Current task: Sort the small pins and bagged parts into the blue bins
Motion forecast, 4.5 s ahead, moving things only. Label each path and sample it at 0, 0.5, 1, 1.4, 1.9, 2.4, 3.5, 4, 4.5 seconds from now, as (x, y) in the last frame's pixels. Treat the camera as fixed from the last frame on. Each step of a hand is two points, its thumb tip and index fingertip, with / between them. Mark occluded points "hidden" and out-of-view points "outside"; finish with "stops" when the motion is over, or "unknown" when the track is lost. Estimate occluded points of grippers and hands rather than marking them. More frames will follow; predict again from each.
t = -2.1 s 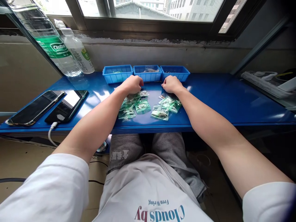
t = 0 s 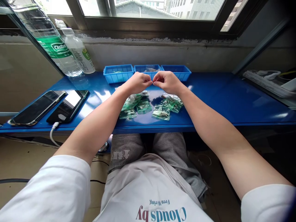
small metal pin: (153, 82) (158, 75) hidden hidden hidden hidden hidden hidden hidden
left hand: (151, 82)/(149, 87) (148, 79)/(148, 80) (149, 85)/(148, 80) (151, 86)/(149, 82) (149, 88)/(148, 82) (150, 88)/(149, 83) (150, 88)/(149, 82) (149, 89)/(149, 83) (146, 87)/(149, 86)
right hand: (151, 85)/(151, 84) (156, 75)/(156, 76) (166, 78)/(171, 69) (154, 81)/(152, 77) (149, 85)/(150, 81) (150, 86)/(150, 82) (150, 88)/(148, 82) (150, 87)/(148, 85) unknown

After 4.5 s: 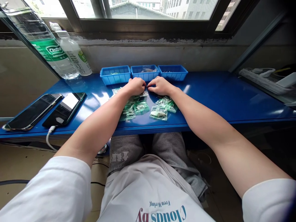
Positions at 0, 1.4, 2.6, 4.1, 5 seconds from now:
small metal pin: (147, 86) (148, 71) (160, 70) hidden hidden
small metal pin: hidden (156, 85) (156, 85) (151, 83) (148, 74)
left hand: (143, 88)/(147, 87) (145, 74)/(146, 77) (146, 87)/(145, 84) (150, 85)/(150, 87) (148, 76)/(146, 79)

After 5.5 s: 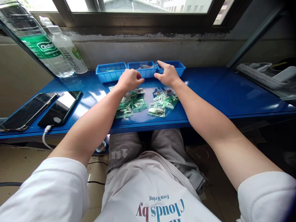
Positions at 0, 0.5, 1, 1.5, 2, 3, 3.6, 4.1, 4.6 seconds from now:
clear bag of parts: hidden hidden (146, 94) (144, 84) (146, 73) (143, 60) (139, 61) (146, 66) hidden
left hand: (144, 80)/(142, 79) (144, 85)/(143, 84) (146, 93)/(143, 90) (145, 82)/(143, 82) (150, 73)/(148, 69) (144, 58)/(141, 57) (149, 72)/(147, 64) (147, 78)/(144, 67) (144, 79)/(145, 66)
right hand: (154, 74)/(154, 61) (160, 77)/(164, 66) (147, 94)/(147, 88) (142, 91)/(146, 87) (139, 73)/(148, 78) (143, 75)/(147, 70) (142, 87)/(142, 85) (142, 87)/(143, 87) (144, 89)/(143, 88)

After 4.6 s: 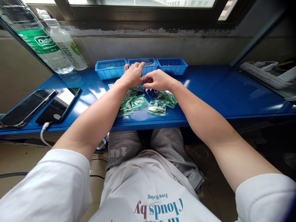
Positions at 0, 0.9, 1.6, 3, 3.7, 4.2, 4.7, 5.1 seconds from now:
green bag of parts: hidden (142, 88) (146, 84) (114, 50) hidden hidden hidden hidden
green bag of parts: (140, 104) (140, 104) (140, 104) (140, 104) (140, 104) (140, 102) (144, 96) (145, 94)
left hand: (145, 76)/(146, 63) (144, 74)/(145, 74) unknown
right hand: (144, 86)/(143, 86) (147, 87)/(144, 88) (149, 84)/(149, 85) (145, 86)/(144, 83) (137, 94)/(133, 83) (136, 99)/(135, 94) (143, 97)/(142, 93) (146, 97)/(149, 91)

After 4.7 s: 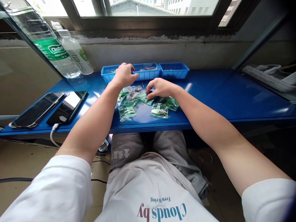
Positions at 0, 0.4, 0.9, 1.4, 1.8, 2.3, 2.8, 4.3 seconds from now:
green bag of parts: (147, 99) (148, 97) (150, 94) (153, 77) (153, 73) (132, 59) (119, 67) hidden
green bag of parts: hidden hidden hidden (139, 94) (139, 94) (139, 94) (138, 94) (151, 81)
left hand: (138, 75)/(135, 71) (139, 78)/(139, 74) (143, 74)/(142, 73) (149, 72)/(145, 72) (155, 76)/(150, 77) (135, 59)/(130, 67) (122, 65)/(117, 69) (139, 64)/(135, 69)
right hand: (146, 100)/(146, 96) (149, 100)/(151, 94) (151, 98)/(157, 93) (149, 76)/(155, 74) (145, 71)/(152, 69) (145, 85)/(147, 76) (146, 102)/(142, 96) (149, 72)/(153, 74)

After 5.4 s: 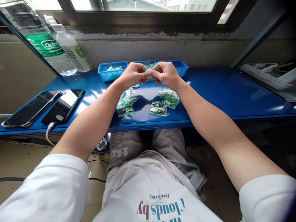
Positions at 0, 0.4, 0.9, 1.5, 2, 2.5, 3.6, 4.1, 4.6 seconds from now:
green bag of parts: (150, 71) (145, 71) (116, 60) (119, 67) hidden hidden hidden hidden hidden
large pile of bagged parts: (127, 102) (127, 102) (127, 102) (127, 102) (126, 101) (128, 100) (140, 93) (137, 92) (137, 92)
small pile of green bagged parts: (164, 102) (164, 102) (164, 102) (164, 102) (164, 102) (164, 102) (153, 93) (150, 93) (150, 93)
left hand: (153, 74)/(148, 75) (145, 71)/(142, 72) (125, 59)/(119, 66) (128, 62)/(117, 71) (136, 64)/(127, 63) (140, 73)/(138, 71) (138, 107)/(139, 80) (132, 72)/(134, 74) (132, 82)/(135, 81)
right hand: (144, 71)/(149, 74) (144, 81)/(145, 77) (145, 89)/(144, 84) (145, 90)/(143, 85) (135, 108)/(126, 93) (141, 95)/(136, 82) (151, 104)/(150, 82) (152, 75)/(147, 75) (150, 82)/(146, 80)

